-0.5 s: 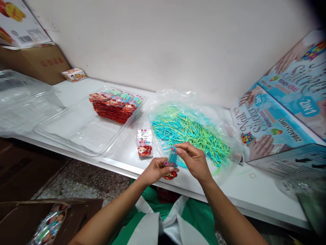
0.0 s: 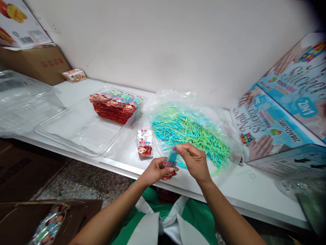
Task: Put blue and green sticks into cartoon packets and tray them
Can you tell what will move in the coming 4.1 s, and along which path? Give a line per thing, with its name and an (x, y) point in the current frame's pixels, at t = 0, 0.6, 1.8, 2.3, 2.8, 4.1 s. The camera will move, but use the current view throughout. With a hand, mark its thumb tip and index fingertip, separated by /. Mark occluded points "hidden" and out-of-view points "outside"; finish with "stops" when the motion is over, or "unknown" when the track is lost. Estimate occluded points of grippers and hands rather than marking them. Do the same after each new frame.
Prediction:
left hand: (175, 170)/(176, 166) (175, 171)/(177, 170) (174, 168)/(174, 175) (174, 166)/(174, 172) stops
right hand: (179, 149)/(176, 149) (176, 150)/(173, 143) (178, 145)/(175, 145) (180, 145)/(176, 147) (181, 144)/(176, 145) (174, 143)/(170, 145)

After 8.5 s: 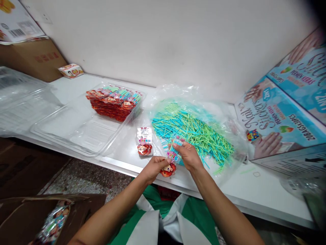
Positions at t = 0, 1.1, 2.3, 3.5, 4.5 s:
red cartoon packet with blue sticks: (172, 158) (171, 158) (108, 90) hidden hidden
left hand: (171, 159)/(175, 167) (173, 161)/(173, 165) (112, 92)/(105, 90) (142, 136)/(137, 138) (142, 134)/(139, 131)
right hand: (174, 144)/(173, 142) (174, 146)/(172, 143) (181, 142)/(177, 142) (183, 153)/(179, 154) (177, 161)/(174, 159)

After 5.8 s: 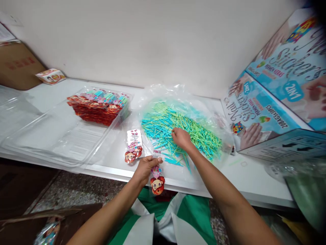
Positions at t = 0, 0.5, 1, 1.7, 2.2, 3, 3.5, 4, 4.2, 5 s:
red cartoon packet for green sticks: (157, 175) (151, 176) (159, 170) (164, 162) (166, 155) (164, 178) (165, 177) (165, 177) (165, 177) (166, 182)
bunch of green and blue sticks: hidden hidden hidden (180, 148) (174, 153) (172, 153) (171, 159) (170, 161) (170, 161) (171, 165)
left hand: (162, 160)/(161, 162) (157, 159)/(157, 161) (166, 156)/(166, 157) (174, 155)/(172, 155) (168, 156)/(170, 154) (173, 157)/(173, 163) (171, 156)/(172, 161) (171, 157)/(172, 162) stops

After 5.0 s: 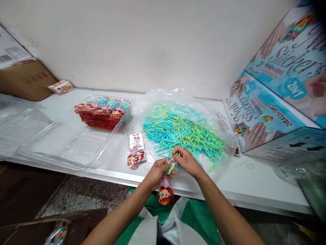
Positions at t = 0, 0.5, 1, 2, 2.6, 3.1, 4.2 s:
red cartoon packet for green sticks: (167, 184) (166, 184) (164, 184) (162, 184) (161, 185) (160, 186) (165, 168)
bunch of green and blue sticks: (172, 167) (171, 168) (171, 163) (167, 160) (166, 161) (164, 166) (165, 160)
left hand: (172, 161)/(173, 166) (172, 161)/(174, 167) (171, 162)/(171, 167) (172, 171)/(169, 166) (172, 172)/(170, 166) (171, 171)/(171, 164) (167, 173)/(169, 171)
right hand: (173, 155)/(172, 154) (173, 155)/(172, 156) (174, 151)/(172, 153) (175, 144)/(174, 141) (172, 153)/(166, 146) (170, 159)/(161, 154) (171, 159)/(166, 143)

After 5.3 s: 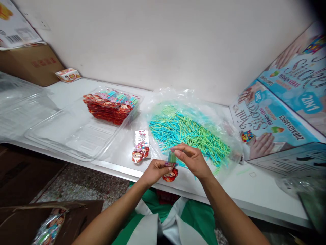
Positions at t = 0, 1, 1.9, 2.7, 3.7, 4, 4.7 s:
red cartoon packet for green sticks: (171, 166) (166, 161) (97, 92) hidden hidden hidden hidden
bunch of green and blue sticks: (172, 158) (167, 152) (100, 86) hidden hidden hidden hidden
empty red cartoon packet: hidden hidden hidden hidden (141, 147) (159, 170) (157, 176)
left hand: (174, 169)/(176, 169) (168, 166)/(171, 166) (101, 92)/(92, 87) unknown
right hand: (176, 153)/(172, 152) (166, 143)/(163, 143) (170, 137)/(166, 137) (166, 144)/(164, 145) (172, 158)/(170, 155) (162, 167)/(163, 173) (177, 160)/(176, 160)

